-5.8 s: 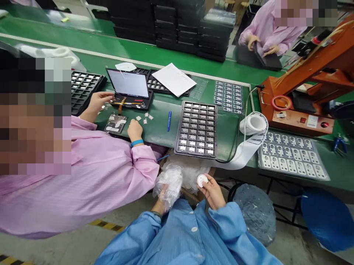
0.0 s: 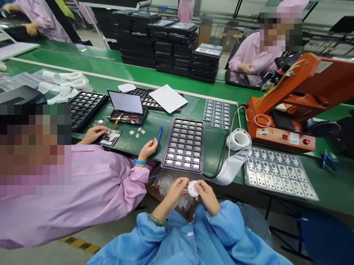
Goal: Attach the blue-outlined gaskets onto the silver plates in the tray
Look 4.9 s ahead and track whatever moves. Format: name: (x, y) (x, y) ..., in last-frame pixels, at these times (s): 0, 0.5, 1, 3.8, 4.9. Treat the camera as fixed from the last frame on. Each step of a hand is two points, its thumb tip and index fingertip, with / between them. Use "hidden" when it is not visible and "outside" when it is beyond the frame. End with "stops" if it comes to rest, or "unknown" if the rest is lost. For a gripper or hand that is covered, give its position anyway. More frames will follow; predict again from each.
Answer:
white round perforated disc: (193, 188) hidden hidden (182, 202) (183, 198)
left hand: (187, 180)/(187, 183) (174, 167)/(175, 166) (165, 167)/(166, 166) unknown

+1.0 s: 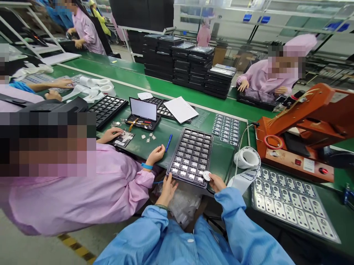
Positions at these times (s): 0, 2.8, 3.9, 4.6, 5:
white round perforated disc: hidden (183, 214) (185, 210) (188, 193) (202, 194)

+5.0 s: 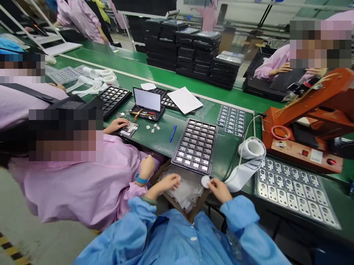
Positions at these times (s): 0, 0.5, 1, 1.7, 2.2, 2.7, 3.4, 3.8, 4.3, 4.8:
white round perforated disc: (206, 181) (191, 189) (196, 189) (199, 194) (195, 199) (209, 204) (263, 238) (243, 233) (210, 216) (195, 204)
left hand: (181, 176)/(180, 178) (192, 186)/(190, 196) (193, 190)/(191, 201) (194, 196)/(193, 194) (194, 206)/(198, 192) (206, 200)/(219, 201) (259, 231)/(274, 246) (241, 228)/(252, 237) (220, 225)/(213, 215) (197, 202)/(196, 204)
right hand: (207, 179)/(210, 183) (195, 195)/(191, 195) (198, 196)/(197, 192) (200, 201)/(199, 205) (195, 212)/(192, 208) (222, 226)/(219, 217) (267, 246)/(268, 232) (245, 241)/(243, 226) (211, 225)/(209, 215) (197, 208)/(192, 203)

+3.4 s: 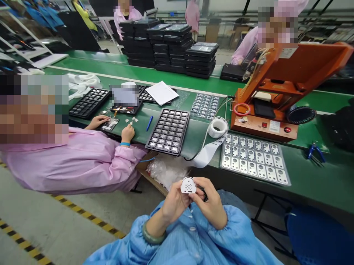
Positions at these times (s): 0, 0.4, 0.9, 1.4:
white round perforated disc: (188, 185) (177, 186) (153, 177) (150, 173)
left hand: (184, 180)/(196, 190) (172, 181)/(184, 188) (153, 179)/(159, 178) (149, 170)/(154, 175)
right hand: (193, 192)/(193, 181) (180, 192)/(179, 182) (155, 184)/(152, 176) (151, 176)/(148, 174)

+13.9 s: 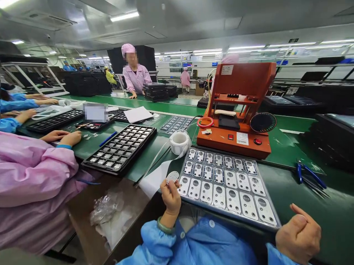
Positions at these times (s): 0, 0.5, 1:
white round perforated disc: (173, 177) (171, 176) (185, 168)
left hand: (173, 181)/(170, 179) (169, 178)/(169, 177) (182, 167)/(180, 165)

